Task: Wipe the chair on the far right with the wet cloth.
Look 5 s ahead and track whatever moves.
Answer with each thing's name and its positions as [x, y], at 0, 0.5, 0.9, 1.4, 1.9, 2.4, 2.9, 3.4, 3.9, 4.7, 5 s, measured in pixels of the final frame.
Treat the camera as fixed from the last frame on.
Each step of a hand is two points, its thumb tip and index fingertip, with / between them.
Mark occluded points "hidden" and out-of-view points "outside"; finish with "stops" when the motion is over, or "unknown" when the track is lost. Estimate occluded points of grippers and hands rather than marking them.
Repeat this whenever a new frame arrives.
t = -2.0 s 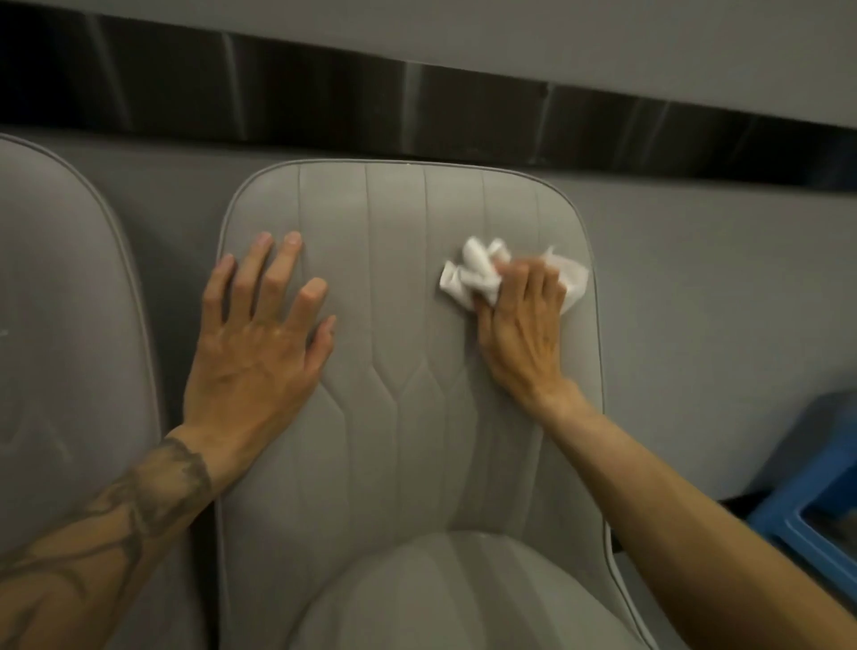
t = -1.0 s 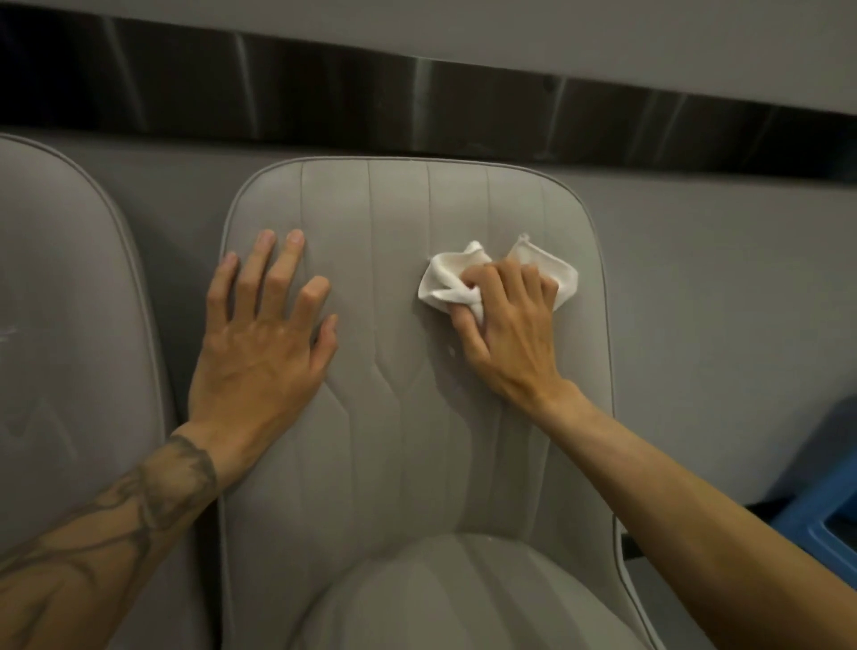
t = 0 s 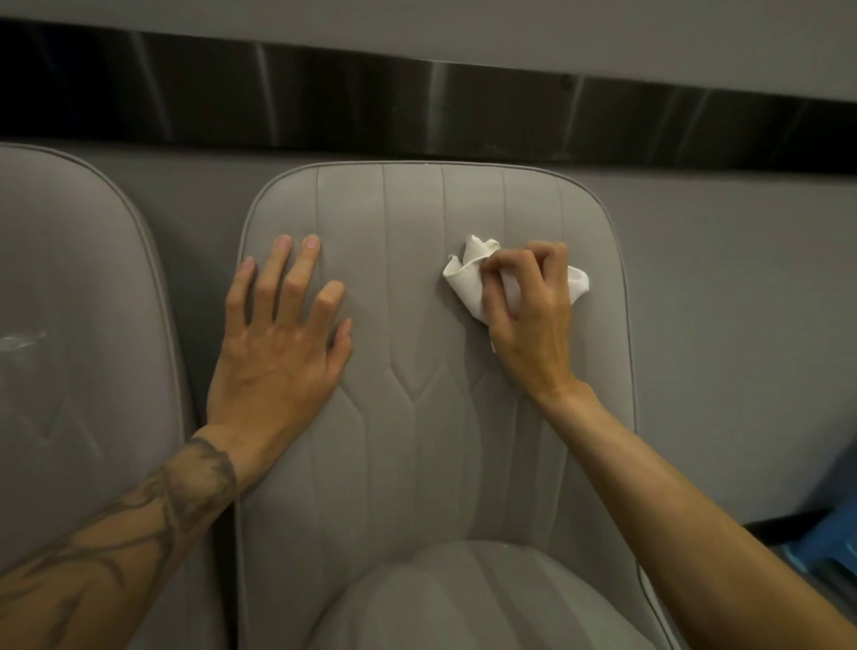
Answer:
crumpled white cloth: [503, 281] [513, 257] [504, 287] [487, 314] [504, 309] [525, 280] [472, 273] [423, 291] [497, 316] [468, 448] [462, 465]
right hand: [491, 272]/[493, 268] [496, 260]/[513, 247] [488, 294]/[504, 286] [472, 325]/[487, 314] [495, 315]/[510, 308] [517, 279]/[533, 278] [461, 272]/[481, 267] [418, 302]/[430, 293] [490, 320]/[501, 314] [466, 456]/[469, 449] [452, 478]/[458, 469]

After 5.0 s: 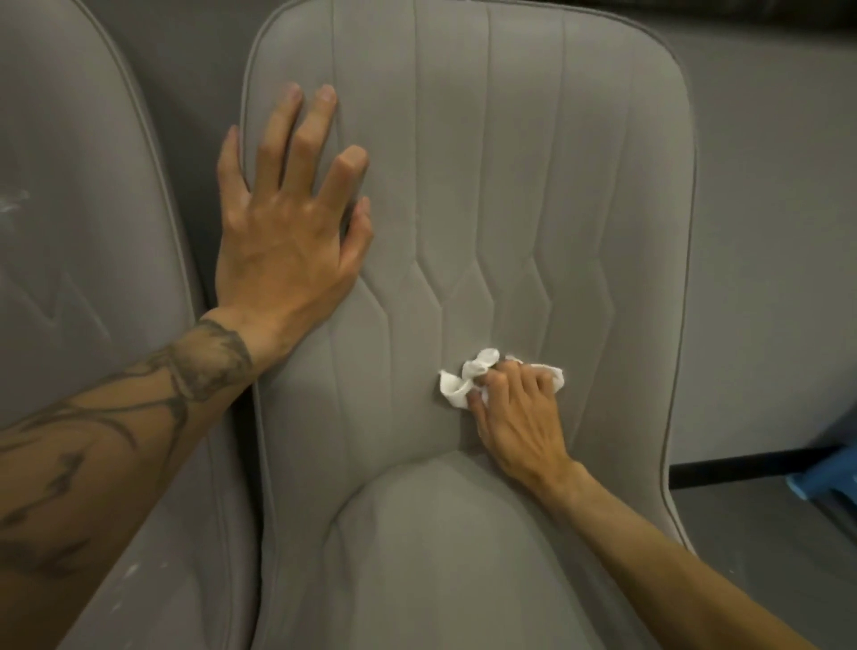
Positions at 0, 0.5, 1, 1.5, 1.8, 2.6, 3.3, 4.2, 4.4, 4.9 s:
crumpled white cloth: [485, 375] [456, 210] [452, 66] [362, 90] [366, 64] [330, 161] [292, 267] [266, 420] [290, 257] [348, 190]
left hand: [350, 201]/[339, 160] [348, 203]/[342, 163] [335, 199]/[326, 154] [316, 222]/[294, 130] [290, 227]/[277, 135] [231, 223]/[234, 150] [230, 209]/[232, 151] [226, 211]/[235, 147] [235, 213]/[236, 151] [228, 212]/[236, 148]
right hand: [474, 387]/[481, 380] [453, 218]/[467, 211] [445, 56]/[460, 67] [346, 91]/[366, 93] [348, 60]/[369, 68] [319, 153]/[337, 152] [275, 268]/[291, 263] [250, 430]/[264, 420] [284, 247]/[300, 239] [340, 180]/[361, 182]

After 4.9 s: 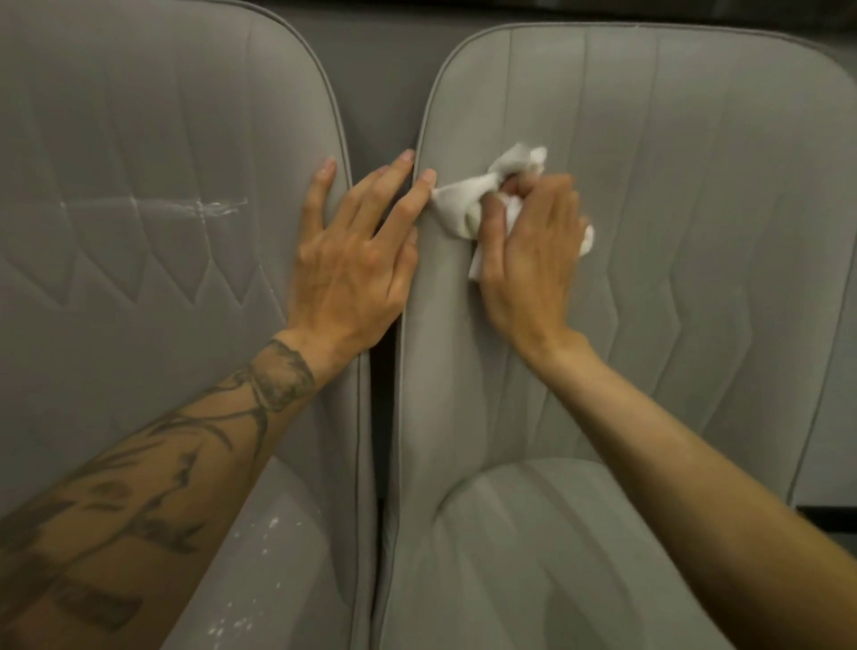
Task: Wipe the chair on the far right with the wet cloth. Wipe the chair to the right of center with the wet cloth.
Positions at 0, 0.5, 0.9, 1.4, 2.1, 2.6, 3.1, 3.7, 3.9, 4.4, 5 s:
crumpled white cloth: [502, 204] [471, 315] [475, 326] [428, 478] [489, 489] [355, 638] [276, 608] [247, 571] [250, 553] [265, 522] [179, 542]
left hand: [401, 220]/[414, 165] [413, 232]/[412, 166] [415, 233]/[412, 166] [417, 233]/[414, 166] [397, 449]/[403, 376] [246, 610]/[262, 552] outside outside outside outside outside
right hand: [500, 195]/[512, 196] [459, 323]/[468, 316] [459, 330]/[471, 326] [419, 485]/[422, 477] [483, 486]/[493, 476] [353, 633]/[366, 630] [258, 610]/[296, 594] [233, 573]/[264, 567] [236, 563]/[265, 559] [258, 519]/[287, 517] [170, 548]/[196, 542]

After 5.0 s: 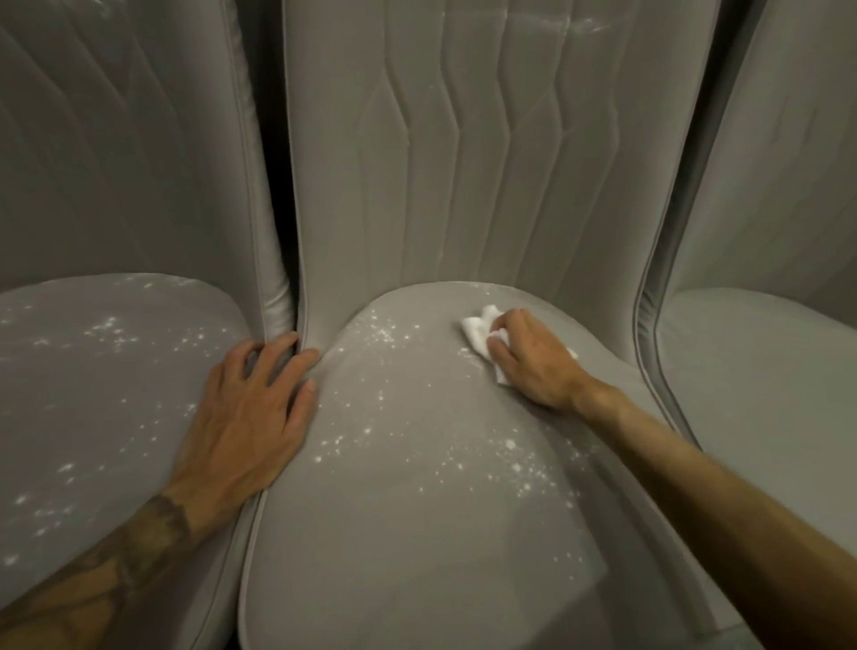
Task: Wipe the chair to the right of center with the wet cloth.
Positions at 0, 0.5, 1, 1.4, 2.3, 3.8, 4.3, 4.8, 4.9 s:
crumpled white cloth: [493, 335] [491, 316] [410, 343] [391, 357] [377, 312] [444, 338] [423, 387] [463, 389] [515, 361]
left hand: [306, 385]/[305, 355] [304, 385]/[304, 356] [303, 386]/[305, 355] [303, 387]/[304, 356] [300, 389]/[306, 358] [281, 400]/[298, 363] stops
right hand: [494, 337]/[500, 336] [494, 313]/[503, 313] [409, 346]/[414, 341] [389, 359]/[395, 353] [373, 305]/[381, 301] [441, 337]/[448, 331] [420, 392]/[424, 389] [462, 391]/[465, 386] [514, 359]/[522, 358]

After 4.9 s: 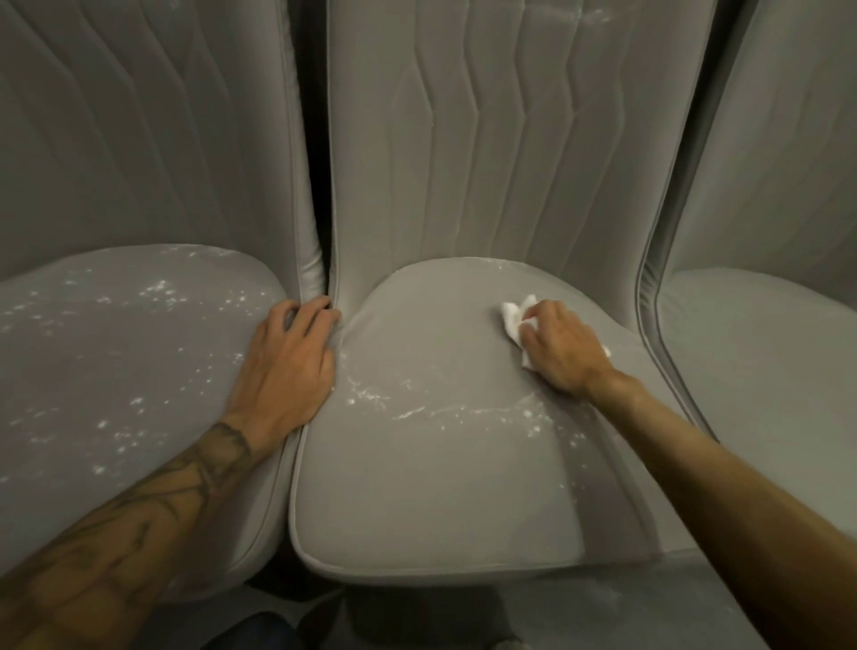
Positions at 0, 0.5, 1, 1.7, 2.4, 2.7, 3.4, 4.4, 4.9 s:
crumpled white cloth: [528, 324] [513, 344] [523, 370] [575, 372] [571, 420] [578, 416] [522, 445] [411, 407] [422, 332]
left hand: [320, 349]/[329, 322] [316, 369]/[316, 352] [318, 367]/[318, 349] [318, 368]/[321, 345] [314, 370]/[318, 345] [317, 370]/[320, 348] [315, 369]/[318, 352] [313, 369]/[316, 354] [305, 372]/[315, 351]
right hand: [526, 322]/[533, 322] [512, 344]/[518, 346] [523, 374]/[524, 374] [576, 372]/[580, 371] [569, 419]/[571, 417] [582, 415]/[583, 417] [520, 448]/[522, 456] [410, 411]/[417, 409] [421, 329]/[428, 327]

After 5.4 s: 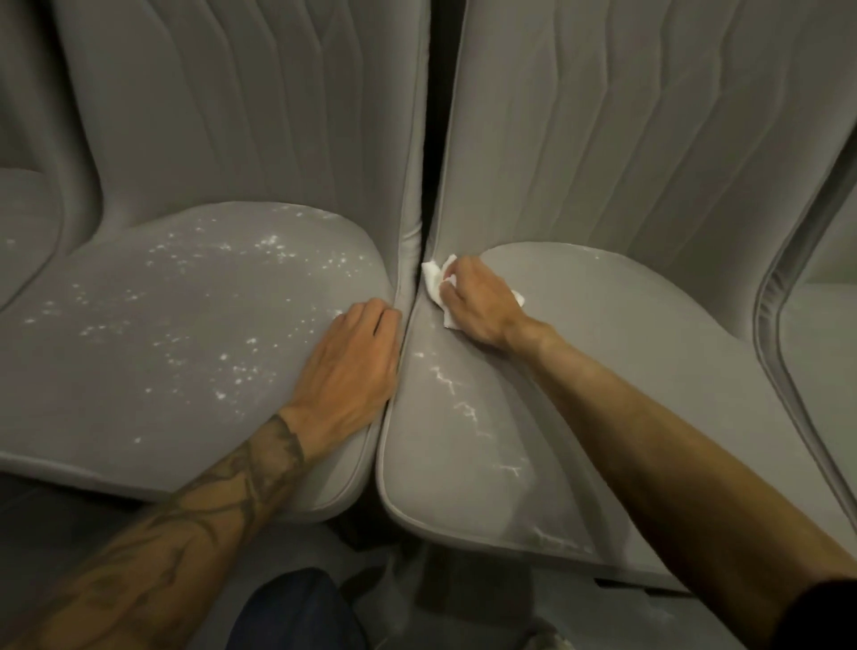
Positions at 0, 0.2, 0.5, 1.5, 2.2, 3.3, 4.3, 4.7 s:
crumpled white cloth: [446, 284] [428, 342] [418, 377] [474, 408] [478, 476] [473, 485] [407, 484] [416, 492]
left hand: [382, 337]/[389, 337] [377, 347]/[393, 332] [388, 360]/[392, 331] [399, 360]/[394, 356] [410, 376]/[397, 358] [402, 366]/[394, 358] stops
right hand: [449, 281]/[453, 279] [428, 340]/[430, 338] [409, 381]/[414, 379] [469, 405]/[472, 397] [478, 480]/[485, 478] [468, 492]/[474, 491] [398, 491]/[412, 489] [411, 504]/[422, 497]

